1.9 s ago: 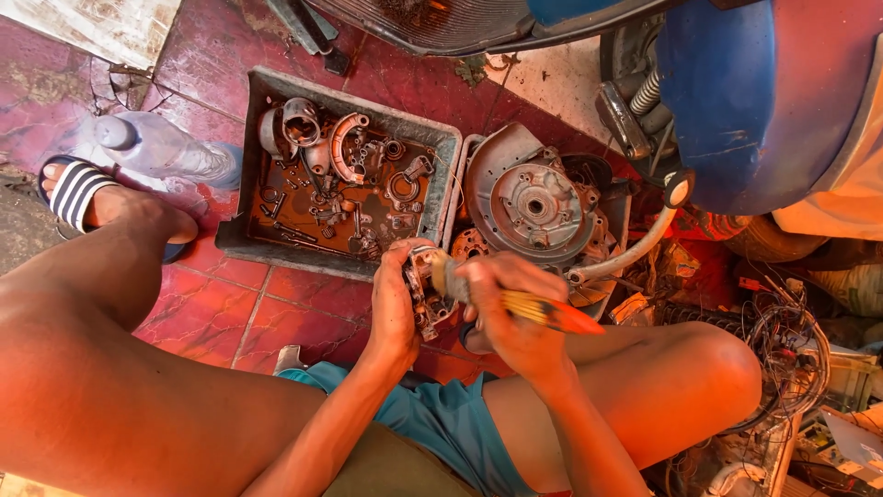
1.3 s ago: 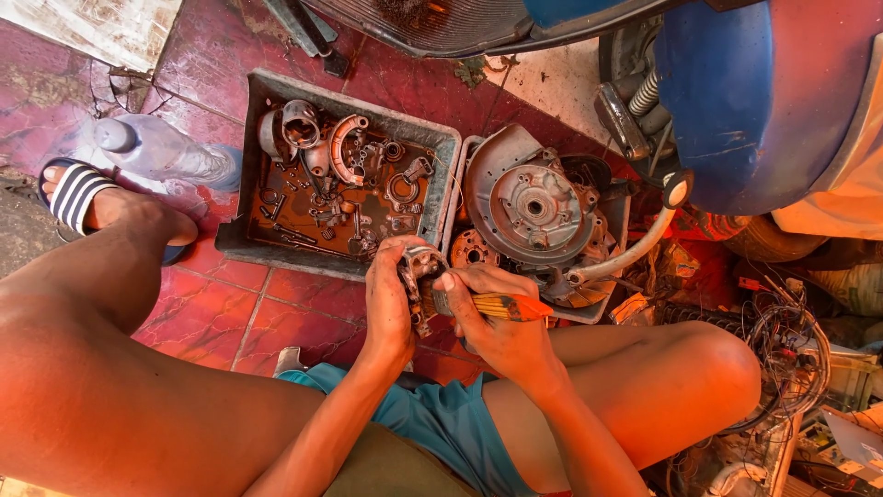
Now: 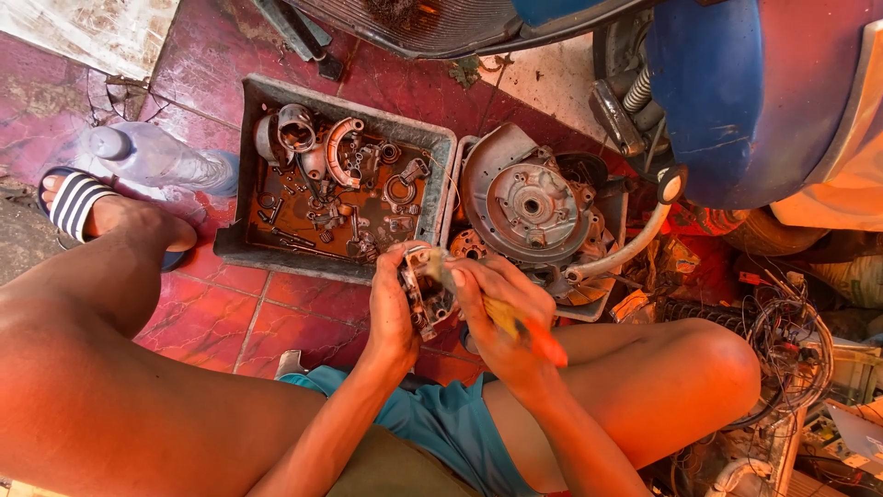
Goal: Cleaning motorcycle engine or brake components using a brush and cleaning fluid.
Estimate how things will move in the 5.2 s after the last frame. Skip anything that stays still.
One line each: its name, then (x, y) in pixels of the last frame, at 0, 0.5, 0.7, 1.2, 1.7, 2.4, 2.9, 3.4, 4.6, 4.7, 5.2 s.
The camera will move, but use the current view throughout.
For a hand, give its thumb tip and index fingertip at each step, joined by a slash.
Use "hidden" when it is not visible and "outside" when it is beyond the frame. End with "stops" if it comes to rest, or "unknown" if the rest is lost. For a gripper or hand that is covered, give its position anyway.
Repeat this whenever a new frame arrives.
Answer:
small domed metal engine cover: (428, 290) (430, 294) (433, 298) (438, 298) (428, 295) (421, 287) (420, 284) (414, 282) (410, 278) (403, 278) (410, 282)
paintbrush with yellow and orange handle: (499, 312) (495, 309) (514, 300) (516, 306) (487, 313) (492, 317) (499, 317) (491, 320) (495, 302) (480, 299) (484, 302)
left hand: (396, 250)/(426, 246) (402, 253)/(429, 250) (411, 255)/(436, 255) (415, 251)/(440, 253) (406, 250)/(434, 253) (397, 245)/(427, 247) (389, 242)/(422, 245) (377, 245)/(408, 241) (376, 243)/(415, 257) (375, 241)/(416, 248) (378, 240)/(408, 237)
right hand: (460, 269)/(447, 261) (457, 272)/(440, 267) (472, 264)/(453, 275) (470, 278)/(452, 272) (448, 283)/(426, 275) (449, 289)/(431, 282) (455, 289)/(439, 282) (444, 303)/(427, 303) (449, 278)/(429, 282) (445, 282)/(422, 308) (446, 279)/(430, 313)

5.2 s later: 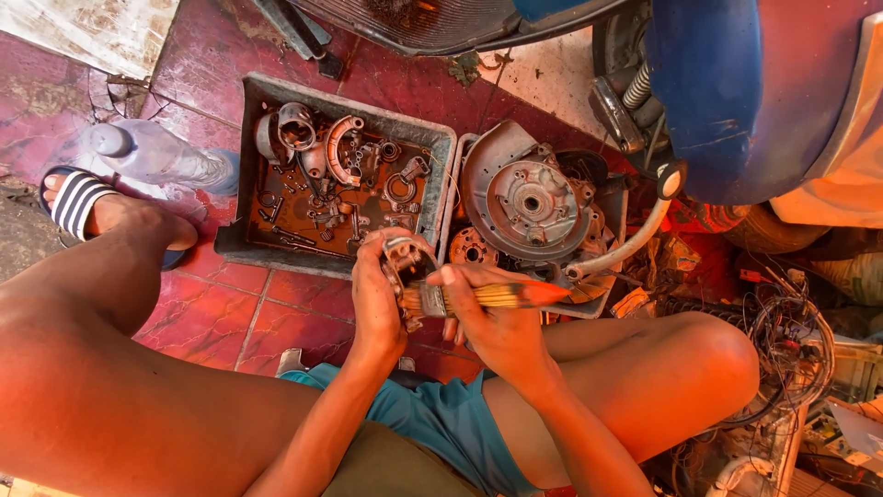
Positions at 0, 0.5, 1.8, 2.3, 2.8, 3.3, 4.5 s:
paintbrush with yellow and orange handle: (483, 297) (470, 326) (513, 285) (497, 306) (463, 311) (481, 305) (508, 293)
left hand: (377, 237)/(407, 234) (385, 241)/(415, 237) (391, 240)/(416, 236) (395, 247)/(416, 240) (399, 244)/(427, 238) (378, 237)/(402, 235) (382, 236)/(407, 233)
right hand: (445, 274)/(429, 308) (425, 290)/(410, 284) (473, 254)/(453, 277) (457, 272)/(447, 272) (417, 288)/(407, 279) (453, 277)/(433, 287) (510, 282)/(474, 300)

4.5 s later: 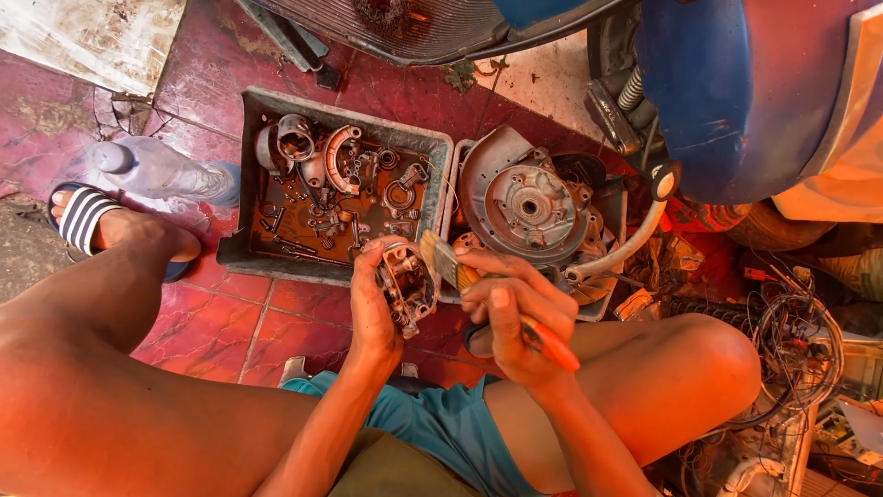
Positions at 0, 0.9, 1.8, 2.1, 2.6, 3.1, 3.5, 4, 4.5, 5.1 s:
small domed metal engine cover: (407, 287) (410, 274) (422, 290) (418, 275) (421, 273) (440, 283) (449, 297) (451, 301) stops
paintbrush with yellow and orange handle: (499, 300) (496, 318) (529, 285) (535, 292) (521, 298) (546, 290) (544, 278) (545, 275) (557, 284) (567, 294)
left hand: (378, 245)/(403, 241) (436, 261)/(421, 246) (398, 246)/(420, 242) (400, 244)/(435, 237) (391, 232)/(445, 229) (422, 242)/(464, 251) (438, 254)/(417, 307) (436, 255)/(418, 306) (431, 245)/(409, 297) (447, 244)/(467, 308)
right hand: (500, 288)/(467, 307) (479, 284)/(464, 330) (560, 252)/(531, 306) (566, 257)/(538, 314) (537, 275)/(512, 325) (566, 262)/(532, 313) (580, 240)/(548, 295) (584, 234)/(556, 281) (595, 240)/(565, 298) (603, 260)/(565, 314)

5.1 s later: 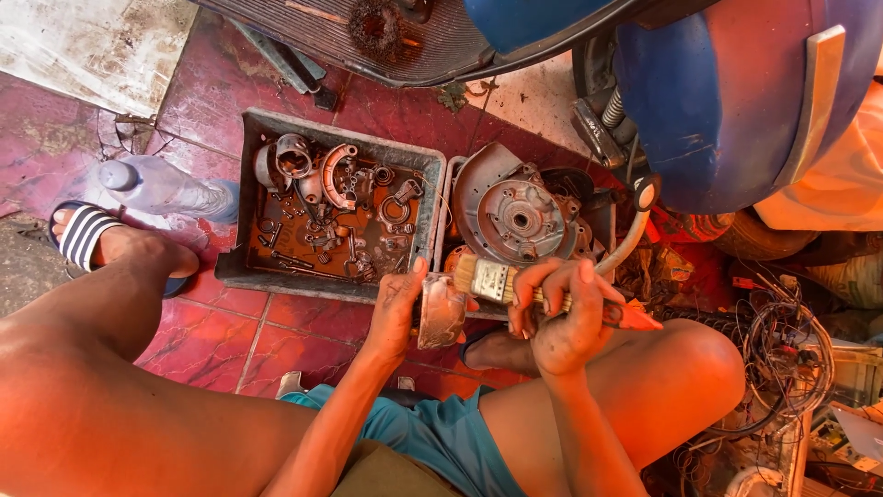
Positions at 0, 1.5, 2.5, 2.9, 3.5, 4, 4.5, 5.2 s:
small domed metal engine cover: (441, 309) (407, 278) (382, 269) (373, 262) (393, 275) (399, 277) (426, 298) (410, 293)
paintbrush with yellow and orange handle: (552, 295) (498, 330) (492, 328) (457, 340) (500, 308) (506, 309) (544, 318) (519, 357)
left hand: (438, 251)/(459, 313) (369, 252)/(415, 234) (342, 256)/(381, 230) (365, 247)/(375, 231) (366, 264)/(391, 237) (379, 256)/(406, 238) (407, 263)/(455, 254) (388, 255)/(433, 253)
right hand: (585, 262)/(551, 315) (502, 317)/(492, 360) (507, 307)/(491, 358) (446, 340)/(441, 357) (509, 284)/(489, 335) (519, 291)/(495, 336) (566, 291)/(535, 341) (532, 350)/(510, 387)

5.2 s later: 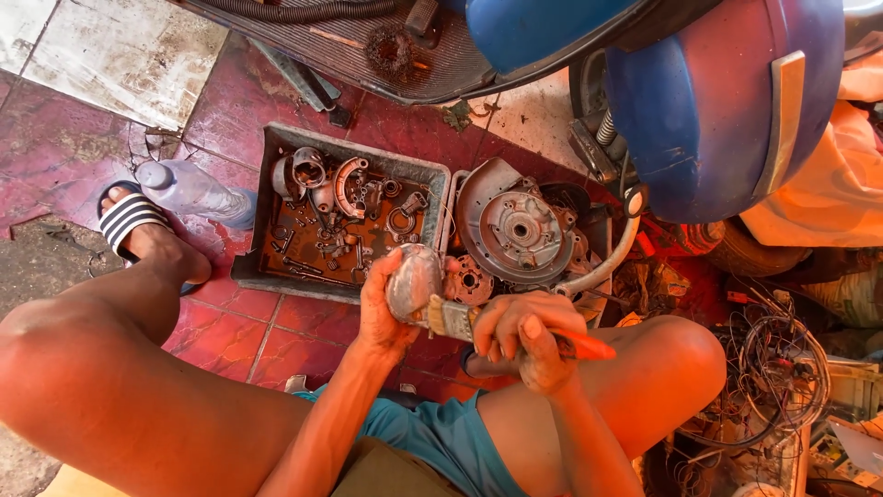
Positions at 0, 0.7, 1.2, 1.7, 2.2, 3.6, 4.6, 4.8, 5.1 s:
small domed metal engine cover: (415, 284) (428, 301) (424, 301) (423, 297) (408, 293) (424, 301) (412, 285) (413, 292) (426, 309)
paintbrush with yellow and orange handle: (513, 330) (508, 328) (479, 338) (496, 315) (498, 307) (483, 312) (473, 323) (496, 316) (532, 289)
left hand: (396, 248)/(437, 249) (410, 259)/(449, 268) (403, 265)/(420, 282) (401, 259)/(422, 278) (387, 259)/(422, 263) (396, 259)/(415, 270) (391, 261)/(420, 267) (396, 261)/(422, 269) (408, 274)/(436, 283)
right hand: (524, 320)/(506, 360) (509, 309)/(500, 354) (468, 333)/(472, 356) (502, 280)/(487, 330) (511, 277)/(492, 323) (469, 285)/(457, 333) (464, 295)/(451, 345) (502, 286)/(482, 338) (559, 261)/(525, 304)

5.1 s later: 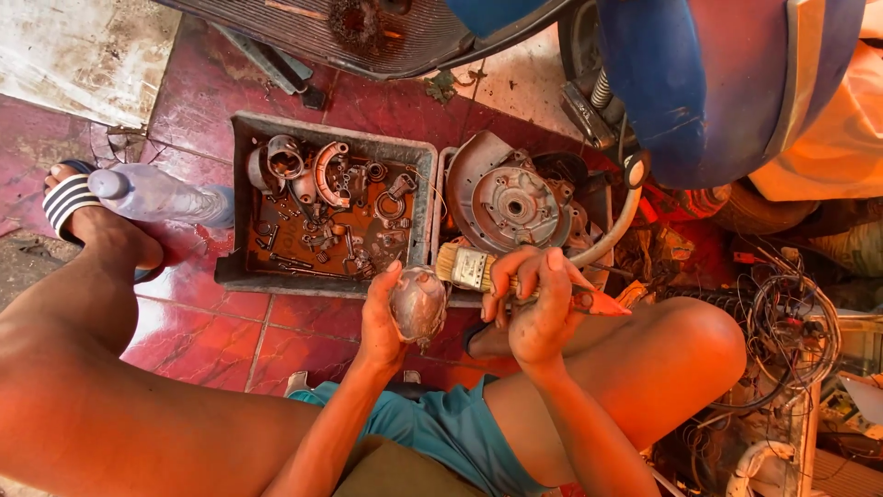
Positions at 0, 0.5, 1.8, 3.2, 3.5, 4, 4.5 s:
paintbrush with yellow and orange handle: (528, 283) (518, 296) (514, 296) (464, 341) (460, 339) (465, 328) (487, 292)
left hand: (396, 268)/(428, 276) (407, 276)/(429, 276) (399, 273)/(449, 270) (376, 253)/(389, 253) (372, 252)/(383, 257) (366, 254)/(392, 260) (381, 258)/(421, 250)
right hand: (557, 250)/(521, 300) (528, 262)/(503, 315) (524, 265)/(493, 315) (432, 327)/(447, 363) (430, 337)/(440, 365) (431, 313)/(437, 353) (487, 255)/(465, 308)

